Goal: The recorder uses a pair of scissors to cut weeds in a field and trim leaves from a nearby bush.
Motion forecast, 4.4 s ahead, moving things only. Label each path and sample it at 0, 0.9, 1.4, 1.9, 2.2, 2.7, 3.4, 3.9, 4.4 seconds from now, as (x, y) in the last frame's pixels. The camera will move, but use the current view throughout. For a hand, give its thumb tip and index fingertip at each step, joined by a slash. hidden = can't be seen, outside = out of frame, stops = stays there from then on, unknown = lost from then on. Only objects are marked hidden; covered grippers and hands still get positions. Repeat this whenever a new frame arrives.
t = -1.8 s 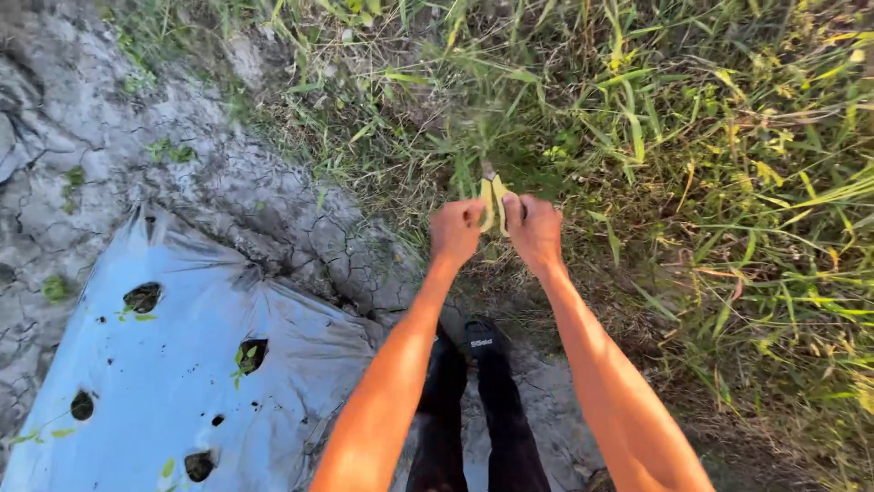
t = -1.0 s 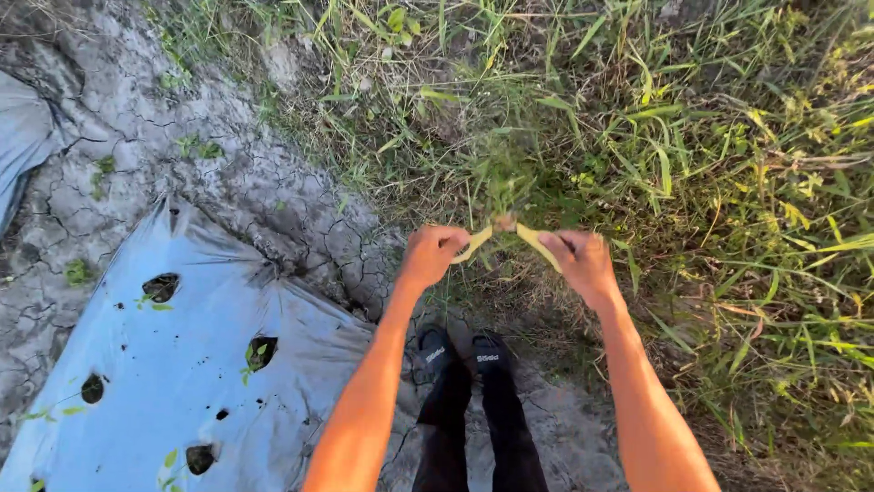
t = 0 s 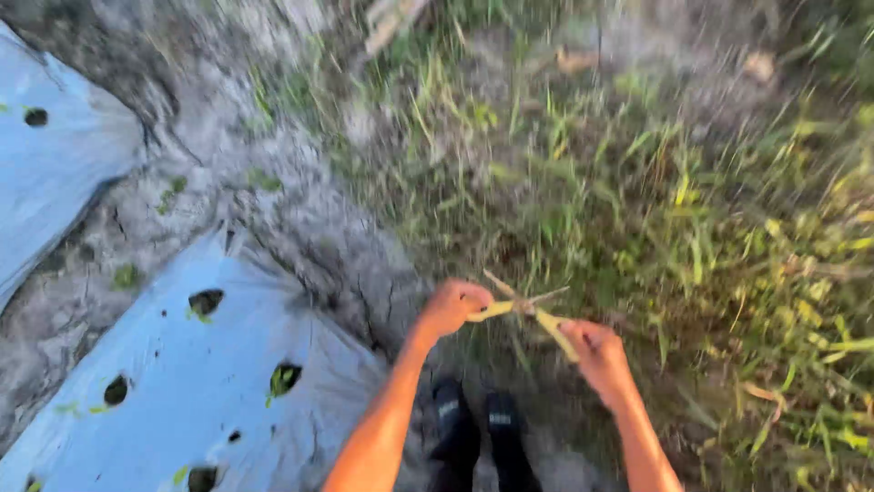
yellow-handled scissors: (524, 306) (306, 35) outside outside outside outside outside outside hidden
left hand: (483, 299)/(486, 299) (323, 62)/(330, 77) unknown
right hand: (567, 325)/(558, 332) (319, 93)/(327, 62) unknown

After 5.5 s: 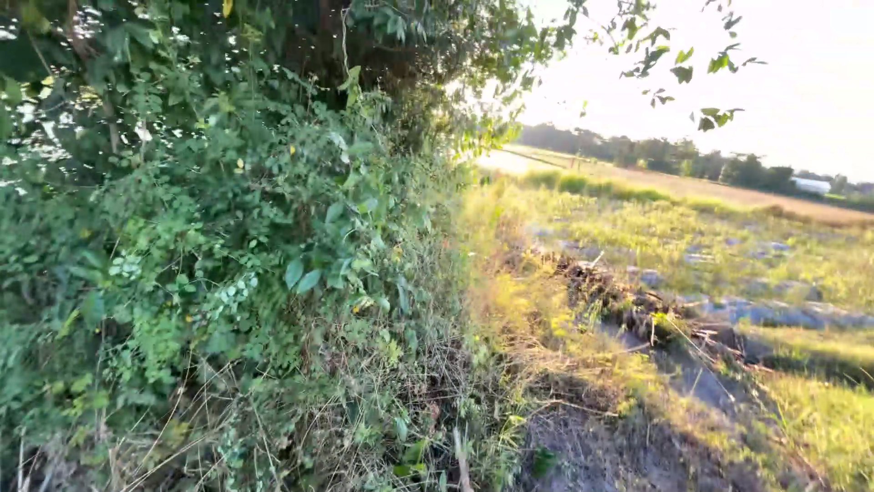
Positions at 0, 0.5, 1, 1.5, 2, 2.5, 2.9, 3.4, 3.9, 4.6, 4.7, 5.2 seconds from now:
yellow-handled scissors: hidden hidden (414, 358) (391, 296) (380, 288) (340, 326) (273, 288) (277, 320) (291, 389) (303, 418) (303, 407) (271, 358)

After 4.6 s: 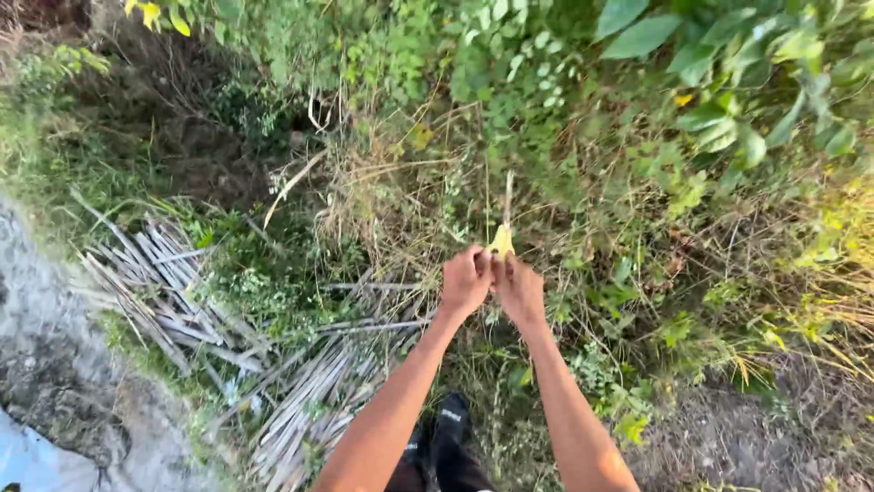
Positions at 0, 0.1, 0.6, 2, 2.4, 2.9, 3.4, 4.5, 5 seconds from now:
yellow-handled scissors: (505, 228) (512, 218) (498, 146) (457, 98) (483, 101) (493, 107) (527, 122) outside outside
left hand: (489, 254)/(488, 256) (498, 248)/(493, 251) (443, 178)/(449, 182) (409, 135)/(420, 135) (430, 134)/(440, 129) (466, 143)/(478, 148) (451, 152)/(463, 153) (398, 180)/(404, 165) unknown
right hand: (498, 259)/(498, 268) (506, 253)/(504, 259) (505, 192)/(505, 203) (479, 148)/(478, 143) (538, 126)/(538, 126) (469, 161)/(467, 147) (516, 143)/(503, 164) outside unknown

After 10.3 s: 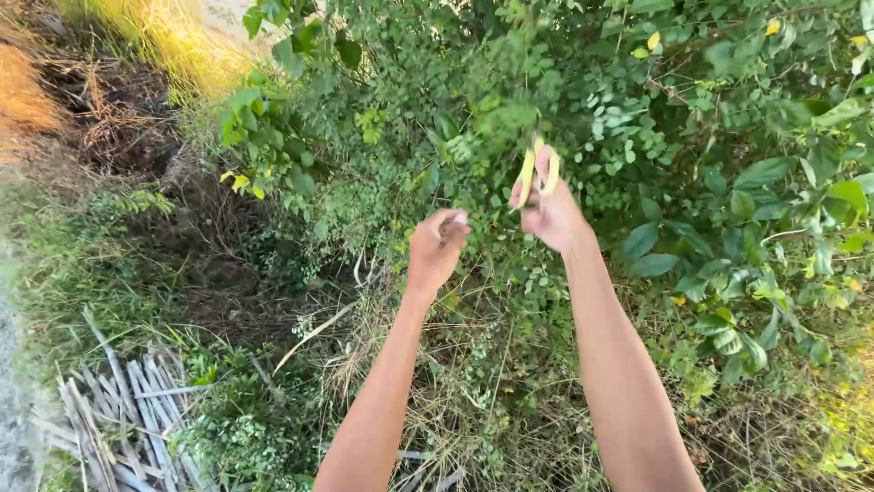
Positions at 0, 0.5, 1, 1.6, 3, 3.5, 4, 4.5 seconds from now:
yellow-handled scissors: (538, 145) (516, 259) (507, 190) (430, 288) (524, 478) outside outside outside
left hand: (460, 223)/(463, 213) (436, 230)/(438, 224) (408, 230)/(412, 225) (395, 233)/(400, 230) (462, 377)/(466, 376) outside outside outside
right hand: (550, 154)/(521, 191) (513, 274)/(495, 291) (503, 216)/(487, 235) (430, 316)/(433, 322) outside outside outside outside

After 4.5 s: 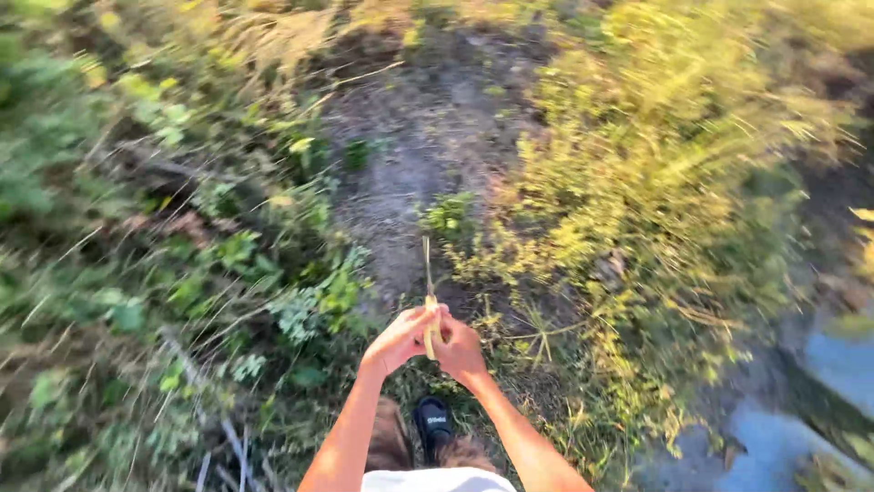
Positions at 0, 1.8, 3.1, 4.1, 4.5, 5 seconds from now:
yellow-handled scissors: (432, 301) outside outside outside outside outside
left hand: (431, 310)/(446, 310) outside outside outside outside outside
right hand: (425, 328)/(431, 330) outside outside outside outside outside

